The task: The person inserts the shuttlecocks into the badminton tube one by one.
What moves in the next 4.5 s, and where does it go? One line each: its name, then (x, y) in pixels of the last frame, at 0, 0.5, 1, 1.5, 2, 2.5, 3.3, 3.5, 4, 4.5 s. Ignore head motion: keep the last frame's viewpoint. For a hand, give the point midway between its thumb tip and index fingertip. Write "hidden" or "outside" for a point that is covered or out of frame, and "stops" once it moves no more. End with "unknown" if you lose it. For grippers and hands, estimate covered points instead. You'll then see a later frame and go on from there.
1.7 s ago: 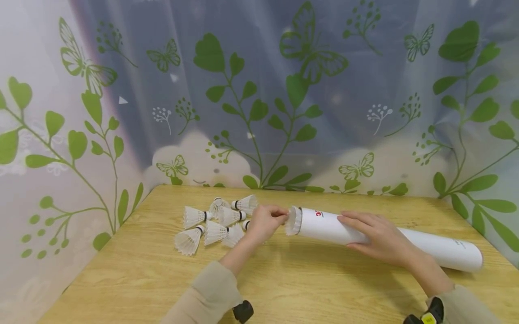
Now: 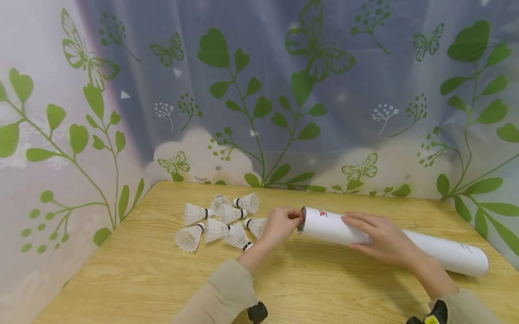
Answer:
left hand: (302, 216) (302, 216) (300, 214) (292, 212) (265, 210) (228, 218) (193, 226) (194, 226) (190, 225) (180, 223)

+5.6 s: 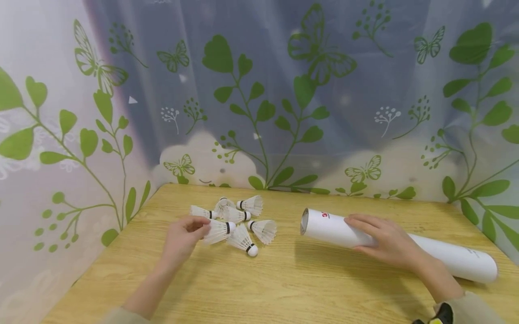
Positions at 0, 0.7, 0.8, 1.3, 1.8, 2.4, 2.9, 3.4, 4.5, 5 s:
white shuttlecock: (219, 231) (248, 228) (254, 226) (268, 226) (283, 227) (292, 225) (295, 226) (297, 227) hidden hidden
left hand: (214, 222) (243, 219) (247, 219) (262, 218) (276, 218) (288, 215) (292, 216) (294, 220) (301, 224) (301, 222)

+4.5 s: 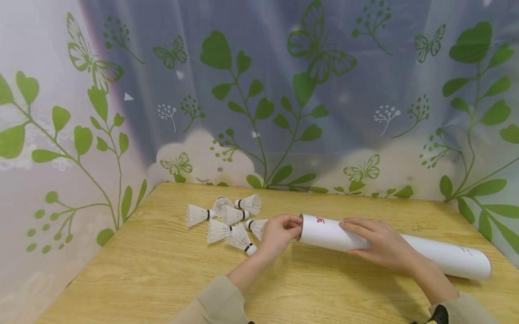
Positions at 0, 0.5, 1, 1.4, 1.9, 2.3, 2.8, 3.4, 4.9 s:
white shuttlecock: (218, 231) (218, 231) (218, 231) (218, 231) (218, 231) (218, 231) (219, 231) (217, 230) (237, 215)
left hand: (300, 223) (300, 222) (281, 220) (253, 217) (218, 216) (210, 218) (213, 221) (214, 221) (232, 208)

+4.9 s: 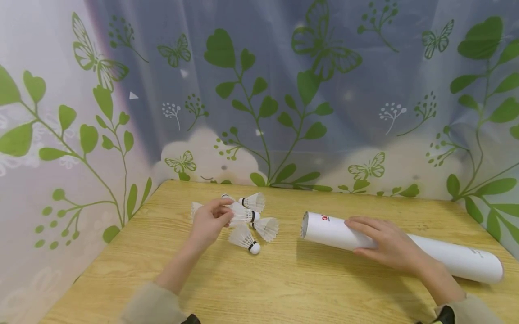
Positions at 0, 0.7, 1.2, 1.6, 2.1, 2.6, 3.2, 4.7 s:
white shuttlecock: (242, 214) (286, 220) (296, 223) (299, 224) (300, 224) (304, 225) hidden hidden
left hand: (236, 206) (277, 210) (289, 212) (295, 214) (296, 216) (302, 218) (306, 221) (256, 221)

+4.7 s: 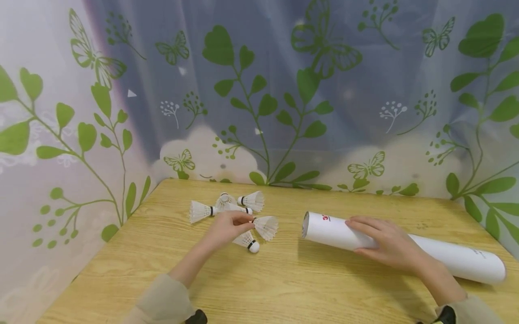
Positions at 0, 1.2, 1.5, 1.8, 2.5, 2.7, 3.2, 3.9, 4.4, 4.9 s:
white shuttlecock: (247, 240) (243, 237) (243, 238) (239, 234) (252, 219) (268, 219) (294, 221) (304, 223) stops
left hand: (255, 220) (238, 226) (236, 227) (235, 226) (245, 214) (257, 212) (281, 212) (295, 214) (297, 216) (302, 218)

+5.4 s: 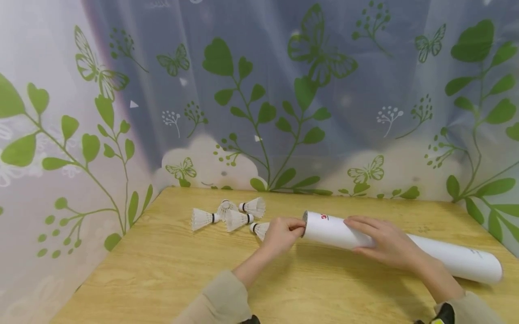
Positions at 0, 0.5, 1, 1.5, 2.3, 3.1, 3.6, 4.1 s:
white shuttlecock: (259, 230) (259, 230) (259, 230) (259, 230) (268, 234) (263, 232) (257, 230) (269, 222)
left hand: (304, 224) (304, 225) (304, 225) (269, 212) (267, 223) (260, 220) (254, 216) (262, 208)

